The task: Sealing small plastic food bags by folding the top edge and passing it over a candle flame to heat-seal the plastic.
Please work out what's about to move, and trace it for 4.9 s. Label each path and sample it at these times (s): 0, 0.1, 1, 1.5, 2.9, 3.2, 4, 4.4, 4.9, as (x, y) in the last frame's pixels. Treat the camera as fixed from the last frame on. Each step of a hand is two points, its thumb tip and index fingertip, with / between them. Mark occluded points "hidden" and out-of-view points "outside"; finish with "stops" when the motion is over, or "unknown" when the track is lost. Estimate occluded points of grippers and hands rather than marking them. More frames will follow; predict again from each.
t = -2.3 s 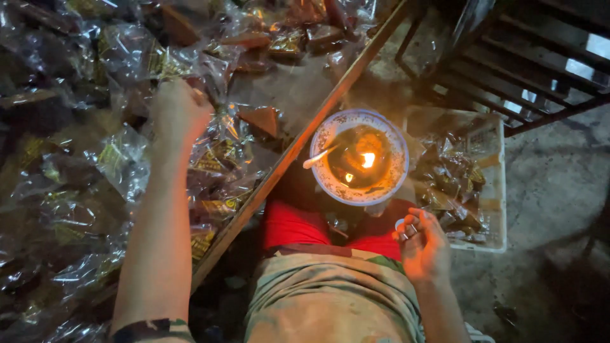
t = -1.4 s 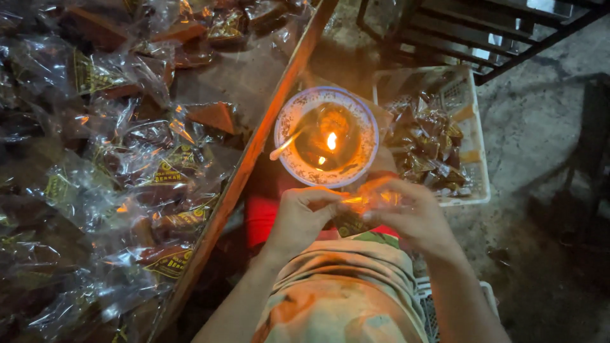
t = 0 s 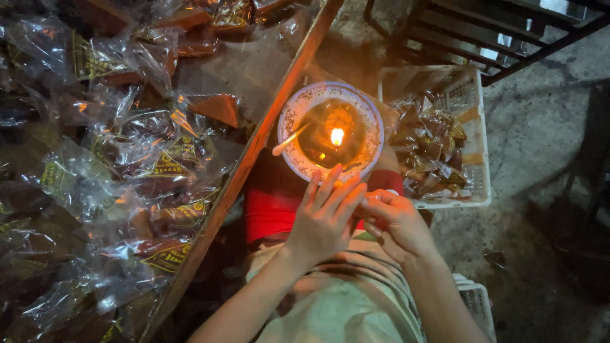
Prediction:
clear bag with brown triangular sweet: (360, 212) (360, 204) (345, 198) (402, 202) hidden hidden hidden hidden hidden
clear bag with brown triangular sweet: (183, 20) (183, 20) (183, 20) (183, 20) (339, 222) (339, 210) (331, 182) (344, 198) (359, 211)
left hand: (349, 207)/(366, 185) (352, 207)/(357, 189) (361, 209)/(359, 195) (353, 194)/(349, 149) (325, 212)/(332, 208) (317, 204)/(326, 194) (341, 179)/(338, 188) (346, 199)/(347, 184) (338, 227)/(364, 193)
right hand: (359, 199)/(370, 209) (371, 199)/(378, 206) (355, 183)/(359, 193) (422, 183)/(402, 183) (373, 217)/(365, 223) (362, 201)/(367, 197) (406, 183)/(402, 179) (357, 183)/(357, 177) (367, 201)/(364, 179)

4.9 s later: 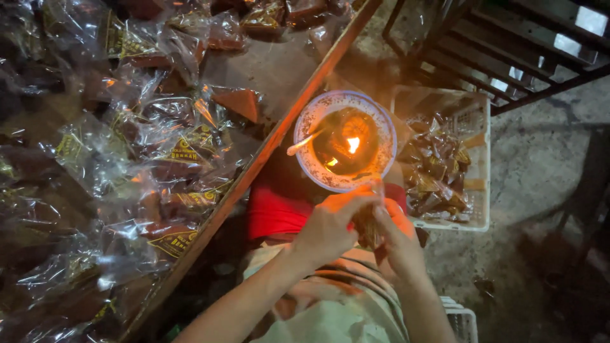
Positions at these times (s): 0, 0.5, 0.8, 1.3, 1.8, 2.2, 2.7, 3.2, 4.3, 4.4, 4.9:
clear bag with brown triangular sweet: (225, 34) (225, 34) (219, 75) (375, 244) (367, 210) (359, 222) (366, 206) (346, 185) (450, 178) hidden hidden
clear bag with brown triangular sweet: hidden hidden hidden (190, 53) (190, 53) (190, 53) (190, 53) (190, 53) (190, 53) (190, 53) (167, 38)
left hand: (347, 229)/(378, 199) (210, 34)/(198, 27) (228, 62)/(243, 69) (352, 237)/(358, 229) (352, 203)/(355, 209) (334, 211)/(344, 206) (355, 216)/(364, 193) (349, 181)/(348, 185) (341, 174)/(334, 136) (274, 118)/(274, 106) (127, 28)/(135, 28)
right hand: (378, 208)/(375, 187) (450, 213)/(423, 211) (385, 215)/(401, 196) (384, 213)/(379, 204) (379, 218)/(384, 207) (387, 226)/(383, 234) (392, 200)/(391, 196) (412, 191)/(410, 186) (462, 196)/(448, 187) (465, 196)/(468, 194) (422, 201)/(417, 197)

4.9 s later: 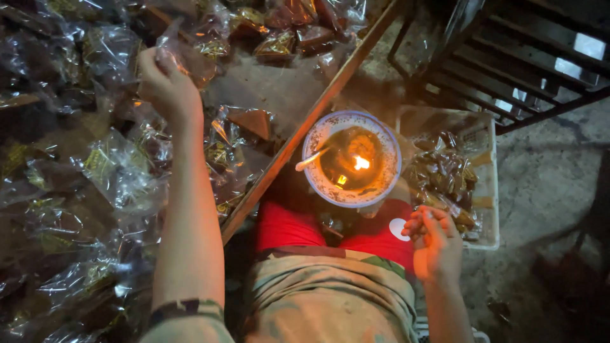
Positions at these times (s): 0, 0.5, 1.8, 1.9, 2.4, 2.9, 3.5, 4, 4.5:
clear bag with brown triangular sweet: (191, 63) (183, 116) (362, 226) (367, 223) (364, 221) (353, 202) (358, 199) (367, 240) hidden
clear bag with brown triangular sweet: hidden hidden (247, 151) (247, 151) (247, 151) (247, 151) (247, 151) (247, 151) (239, 142)
left hand: (157, 55)/(164, 55) (127, 116)/(141, 100) (358, 204)/(362, 210) (351, 211)/(352, 218) (341, 215)/(352, 211) (362, 198)/(358, 207) (362, 199)/(359, 199) (361, 254)/(380, 219) (249, 138)/(265, 101)
right hand: (427, 215)/(422, 211) (372, 225)/(368, 221) (374, 228)/(377, 226) (388, 221)/(388, 220) (392, 216)/(386, 202) (407, 192)/(411, 178) (378, 195)/(375, 190) (376, 229)/(364, 232) (460, 220)/(439, 221)

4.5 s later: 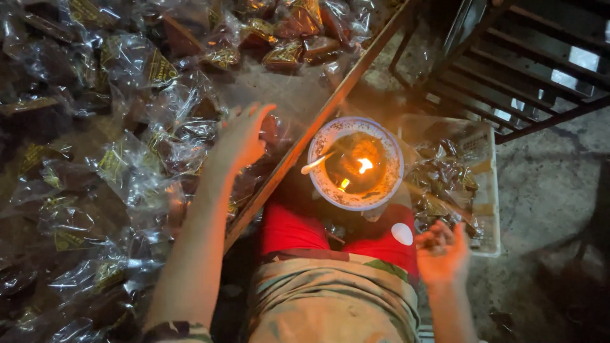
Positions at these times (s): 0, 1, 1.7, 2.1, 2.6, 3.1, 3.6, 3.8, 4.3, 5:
clear bag with brown triangular sweet: (248, 145) (232, 123) (357, 247) (362, 223) (368, 223) (369, 216) (358, 198) (358, 199) (369, 216) (450, 213)
wrapped reddish-brown triangular sweet: (265, 127) (214, 100) stops
left hand: (257, 142)/(273, 107) (207, 103)/(173, 87) (360, 232)/(349, 239) (352, 225)/(347, 220) (357, 219)/(353, 214) (361, 223)/(370, 200) (365, 189)/(366, 206) (365, 194)/(361, 207) (386, 213)/(368, 224) (315, 134)/(305, 127)
right hand: (461, 223)/(440, 225) (417, 223)/(408, 220) (362, 238)/(363, 229) (389, 241)/(412, 192) (408, 211)/(399, 214) (382, 217)/(399, 230) (435, 205)/(447, 223) (419, 210)/(426, 227) (371, 198)/(375, 210) (437, 220)/(443, 214)

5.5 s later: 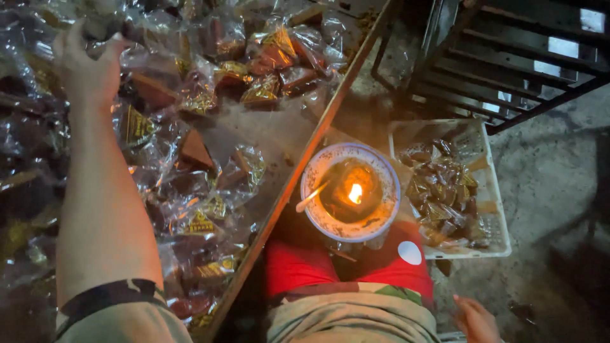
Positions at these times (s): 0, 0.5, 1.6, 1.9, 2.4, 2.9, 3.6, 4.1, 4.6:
clear bag with brown triangular sweet: hidden hidden (92, 131) (290, 211) (368, 265) (394, 262) (385, 261) (379, 246) (359, 230)
left hand: (118, 38)/(82, 22) (157, 58)/(130, 30) (4, 121)/(80, 100) (268, 188)/(288, 185) (364, 265)/(360, 233) (372, 258)/(368, 248) (370, 255)/(373, 257) (356, 236)/(361, 233) (369, 223)/(365, 235)
right hand: (455, 295)/(457, 298) (438, 341)/(438, 324) (438, 275)/(438, 273) (372, 266)/(388, 233) (383, 279)/(379, 283) (407, 244)/(412, 240) (405, 260)/(398, 233) (406, 236)/(401, 235) (429, 227)/(425, 220)

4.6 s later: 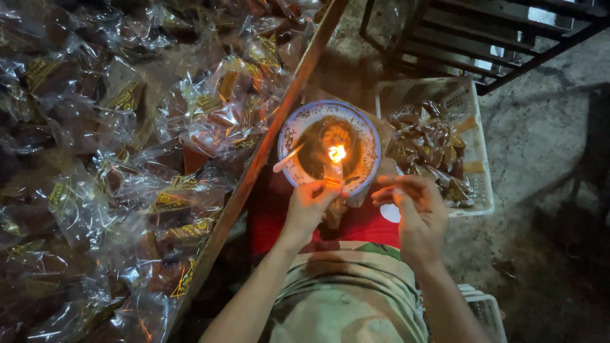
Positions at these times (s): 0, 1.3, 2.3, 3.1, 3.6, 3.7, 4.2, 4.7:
clear bag with brown triangular sweet: (230, 84) (230, 84) (347, 222) (347, 215) (350, 223) (344, 218) (353, 214) (346, 212)
left hand: (343, 188)/(340, 200) (249, 96)/(190, 61) (340, 209)/(340, 216) (330, 205)/(339, 192) (339, 224)/(337, 210) (332, 212)/(328, 194) (344, 212)/(338, 197) (335, 207)/(330, 202)
right hand: (400, 189)/(396, 183) (458, 197)/(428, 194) (362, 226)/(375, 193) (382, 208)/(394, 185) (394, 189)/(391, 182) (376, 209)/(405, 170) (392, 203)/(419, 175) (358, 210)/(364, 205)

